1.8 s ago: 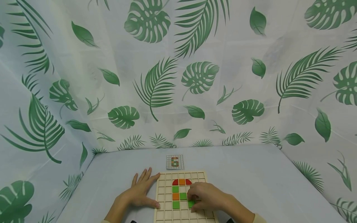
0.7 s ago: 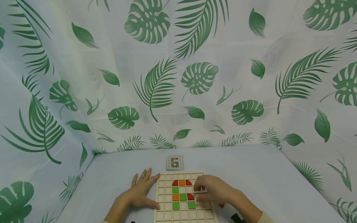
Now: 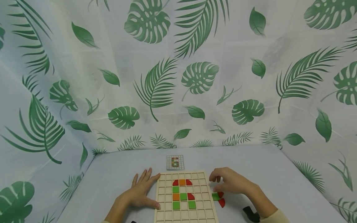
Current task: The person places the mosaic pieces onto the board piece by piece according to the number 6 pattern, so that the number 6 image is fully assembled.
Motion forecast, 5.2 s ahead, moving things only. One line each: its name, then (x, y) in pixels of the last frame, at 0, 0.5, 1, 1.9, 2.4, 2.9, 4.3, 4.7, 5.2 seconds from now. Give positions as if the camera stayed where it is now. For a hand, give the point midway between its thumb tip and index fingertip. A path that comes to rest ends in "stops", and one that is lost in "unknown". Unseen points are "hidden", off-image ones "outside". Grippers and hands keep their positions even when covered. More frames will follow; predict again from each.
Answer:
red quarter-circle mosaic piece: (221, 195) (221, 195) (220, 194) (220, 190) (217, 187) (203, 185) (175, 207) (177, 212) (177, 214)
right hand: (216, 185) (220, 189) (223, 193) (225, 191) (222, 188) (207, 184) (179, 206) (180, 211) (180, 212)

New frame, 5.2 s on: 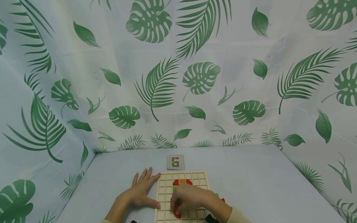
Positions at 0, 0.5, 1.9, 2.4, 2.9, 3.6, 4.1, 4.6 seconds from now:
right hand: (180, 212) (180, 214) (182, 214) (182, 214) (183, 211) (203, 188) (213, 184) (216, 187)

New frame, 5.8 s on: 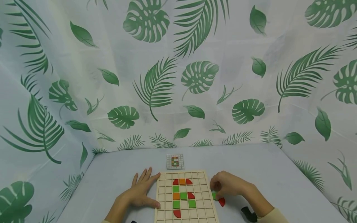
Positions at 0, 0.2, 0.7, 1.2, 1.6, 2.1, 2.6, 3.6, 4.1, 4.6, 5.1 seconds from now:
green square mosaic piece: (214, 195) (214, 191) (213, 186) (213, 187) (211, 184) (204, 185) (196, 189) (186, 207) (185, 212) stops
right hand: (219, 194) (219, 192) (217, 188) (217, 188) (216, 185) (208, 185) (200, 190) (191, 208) (190, 212) stops

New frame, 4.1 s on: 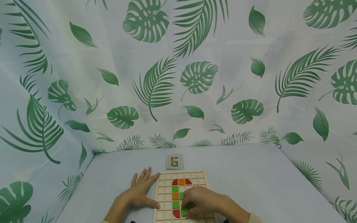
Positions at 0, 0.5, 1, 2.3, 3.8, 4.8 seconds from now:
right hand: (190, 212) (189, 213) (189, 214) (199, 195) (224, 199) (222, 198)

